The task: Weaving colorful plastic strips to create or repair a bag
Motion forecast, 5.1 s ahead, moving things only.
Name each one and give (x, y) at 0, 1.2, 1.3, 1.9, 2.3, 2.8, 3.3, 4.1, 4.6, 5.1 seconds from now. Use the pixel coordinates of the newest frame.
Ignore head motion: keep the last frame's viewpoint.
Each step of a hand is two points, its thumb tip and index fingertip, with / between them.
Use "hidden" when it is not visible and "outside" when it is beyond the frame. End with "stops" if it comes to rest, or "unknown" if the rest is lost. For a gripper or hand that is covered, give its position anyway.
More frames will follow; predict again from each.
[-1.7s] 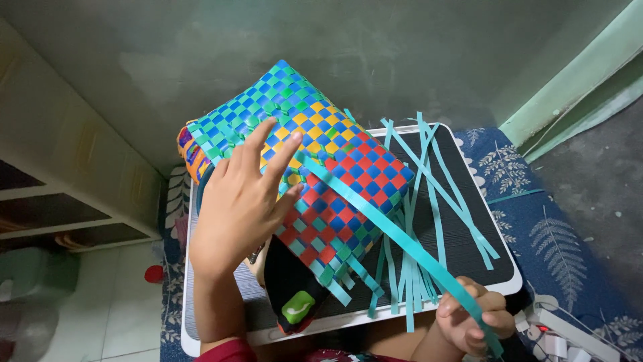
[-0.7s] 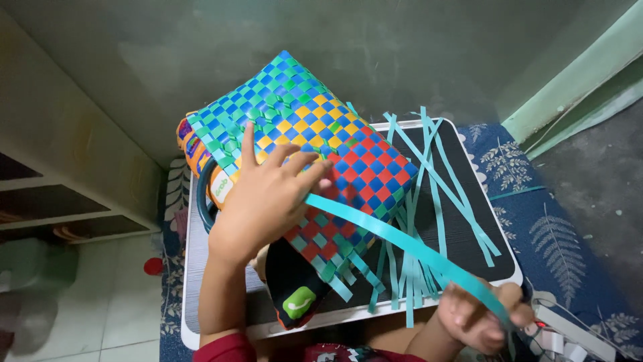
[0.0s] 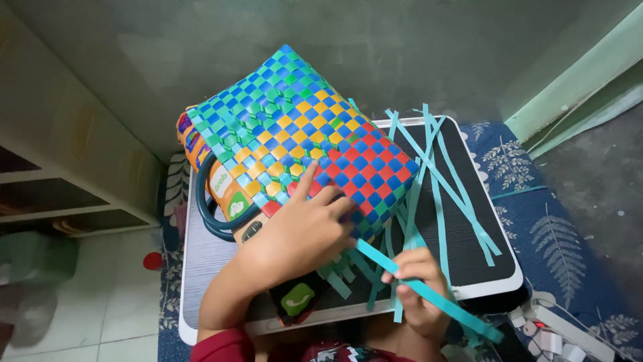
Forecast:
long teal plastic strip: (432, 297) (421, 296) (419, 297) (436, 290) (435, 276) (424, 293) (421, 298) (425, 305) (412, 276) (428, 296)
left hand: (356, 245)/(342, 229) (307, 202)/(317, 163) (313, 202)/(320, 163) (313, 201)/(318, 160) (317, 206)/(326, 164) (330, 206)/(329, 166) (332, 205)/(331, 166) (326, 198)/(323, 167) (321, 197)/(327, 167) (314, 198)/(323, 169)
right hand: (405, 286)/(396, 277) (359, 244)/(358, 230) (360, 248)/(358, 233) (375, 253)/(368, 247) (369, 253)/(376, 252) (362, 249)/(370, 254) (371, 256)/(366, 273) (365, 257)/(358, 264) (374, 290)/(381, 289) (465, 299)/(461, 289)

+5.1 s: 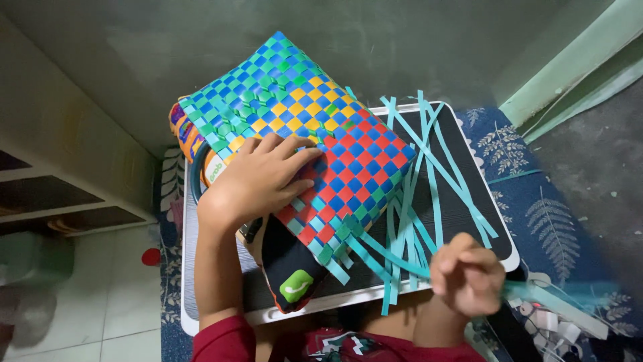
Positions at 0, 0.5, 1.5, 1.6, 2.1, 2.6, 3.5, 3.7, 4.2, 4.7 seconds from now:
long teal plastic strip: (427, 274) (427, 283) (395, 245) (376, 234) (393, 255) (364, 222) (361, 231) (360, 226) (356, 228) (356, 223)
left hand: (312, 183)/(320, 155) (315, 178)/(319, 150) (320, 180)/(316, 156) (319, 178)/(316, 157) (322, 180)/(314, 155) stops
right hand: (464, 275)/(459, 265) (355, 216)/(355, 222) (368, 237)/(376, 237) (358, 239)/(384, 238) (356, 237)/(377, 226) (362, 237)/(361, 224) (359, 236)/(361, 233) (363, 224)/(360, 224) (348, 218)/(350, 213) (353, 220)/(353, 220)

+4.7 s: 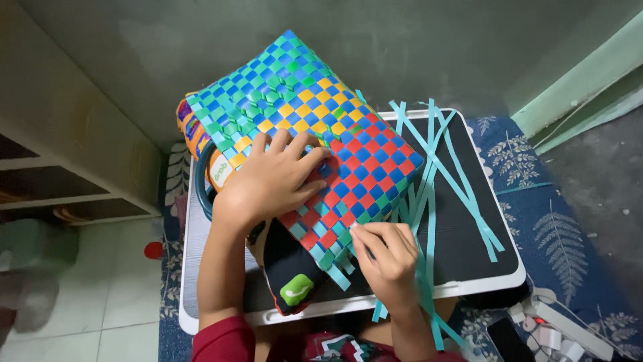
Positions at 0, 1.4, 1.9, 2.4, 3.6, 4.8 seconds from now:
long teal plastic strip: (356, 231) (358, 241) (344, 213) (335, 188) (350, 221) (351, 216)
right hand: (352, 229)/(352, 228) (356, 219)/(367, 210) (329, 207)/(342, 202) (326, 188)/(337, 191) (347, 215)/(339, 210) (344, 210)/(343, 209)

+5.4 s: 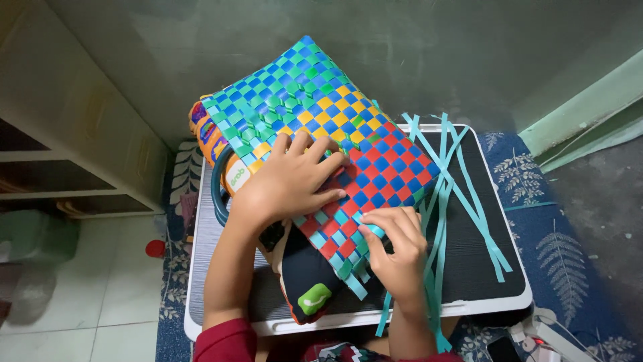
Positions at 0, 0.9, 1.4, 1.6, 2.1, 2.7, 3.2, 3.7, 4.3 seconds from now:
long teal plastic strip: (374, 230) (366, 222) (355, 214) (350, 207) (353, 212) (338, 199) (336, 199) (350, 193) (350, 183)
left hand: (343, 194)/(332, 166) (346, 193)/(331, 166) (340, 182)/(333, 171) (338, 187)/(334, 181) (332, 196)/(331, 188) (320, 181)/(322, 182) (304, 177)/(318, 184) (336, 181)/(336, 169) (340, 168)/(332, 150)
right hand: (359, 223)/(360, 223) (358, 219)/(360, 213) (357, 210)/(358, 197) (359, 214)/(358, 187) (340, 227)/(372, 183) (343, 226)/(353, 190) (339, 225)/(350, 195) (351, 191)/(350, 191) (345, 198)/(346, 182)

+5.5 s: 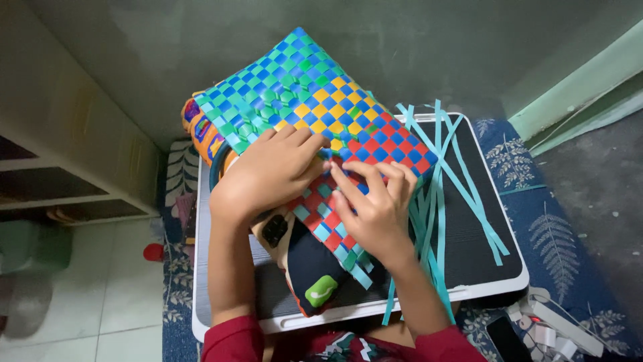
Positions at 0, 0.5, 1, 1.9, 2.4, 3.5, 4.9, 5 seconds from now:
long teal plastic strip: (328, 156) (328, 156) (330, 157) (341, 185) (344, 183) (328, 167) stops
left hand: (323, 164)/(314, 154) (323, 164)/(311, 157) (324, 166)/(311, 156) (332, 169)/(317, 170) (344, 177)/(314, 183) (323, 171)/(311, 178) (331, 170)/(315, 179) (327, 166)/(309, 175)
right hand: (337, 187)/(331, 170) (338, 189)/(337, 191) (348, 190)/(346, 189) (346, 190)/(346, 196) (346, 192)/(345, 194) (348, 198)/(344, 168) (342, 171)/(345, 184) (338, 170)/(346, 185)

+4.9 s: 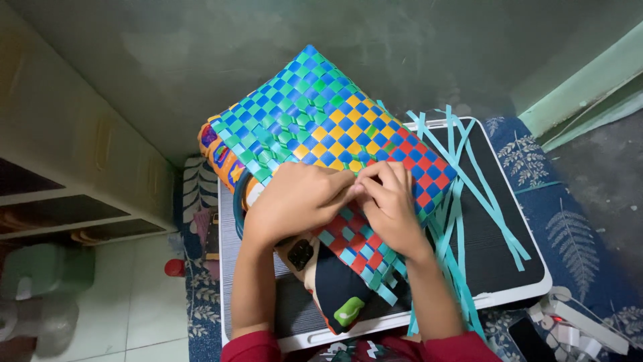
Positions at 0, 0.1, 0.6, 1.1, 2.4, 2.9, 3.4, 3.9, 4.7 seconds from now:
long teal plastic strip: (353, 188) (351, 186) (353, 191) (344, 184) (344, 204) (343, 194) (345, 202) (345, 201) (336, 204)
left hand: (351, 191)/(334, 199) (346, 187)/(328, 195) (339, 192)/(339, 200) (342, 177)/(326, 192) (328, 154)/(316, 172) (334, 165)/(332, 168) (319, 164)/(314, 170) (310, 135)/(286, 118) (301, 139)/(281, 120)
right hand: (359, 188)/(363, 200) (355, 187)/(364, 201) (347, 203)/(354, 201) (342, 201)/(341, 187) (354, 202)/(353, 197) (347, 202)/(343, 191) (344, 203)/(345, 198) (348, 198)/(345, 197) (334, 205)/(339, 202)

